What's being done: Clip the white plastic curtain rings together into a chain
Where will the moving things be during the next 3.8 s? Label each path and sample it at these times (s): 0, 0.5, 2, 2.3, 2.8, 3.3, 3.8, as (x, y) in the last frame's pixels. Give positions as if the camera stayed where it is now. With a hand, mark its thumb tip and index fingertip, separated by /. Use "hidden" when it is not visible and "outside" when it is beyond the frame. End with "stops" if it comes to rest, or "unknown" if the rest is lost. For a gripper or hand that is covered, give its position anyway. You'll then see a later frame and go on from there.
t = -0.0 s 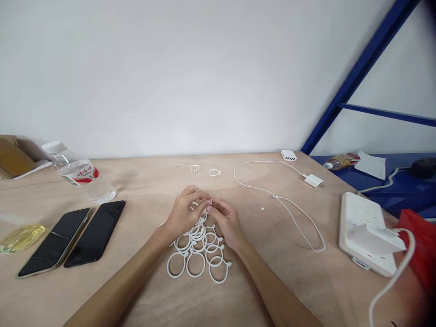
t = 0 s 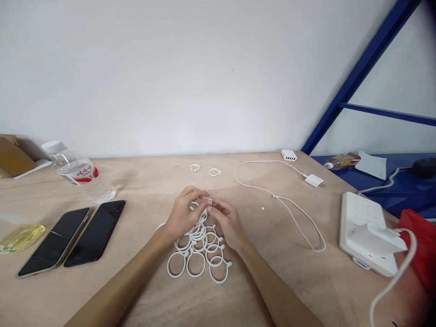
white plastic curtain ring: (215, 173) (215, 173) (206, 186) (211, 204) hidden hidden hidden
white plastic curtain ring: (195, 168) (195, 168) (195, 168) (195, 168) (195, 168) (196, 169) (204, 204)
left hand: (208, 200)/(210, 197) (215, 209)/(216, 200) (208, 192)/(207, 181) (213, 208)/(212, 194) (195, 177)/(199, 176) (198, 172)/(199, 173) (216, 209)/(206, 198)
right hand: (207, 207)/(205, 201) (215, 200)/(212, 200) (220, 196)/(218, 191) (218, 196)/(213, 198) (208, 206)/(203, 208) (208, 208)/(203, 205) (214, 199)/(209, 198)

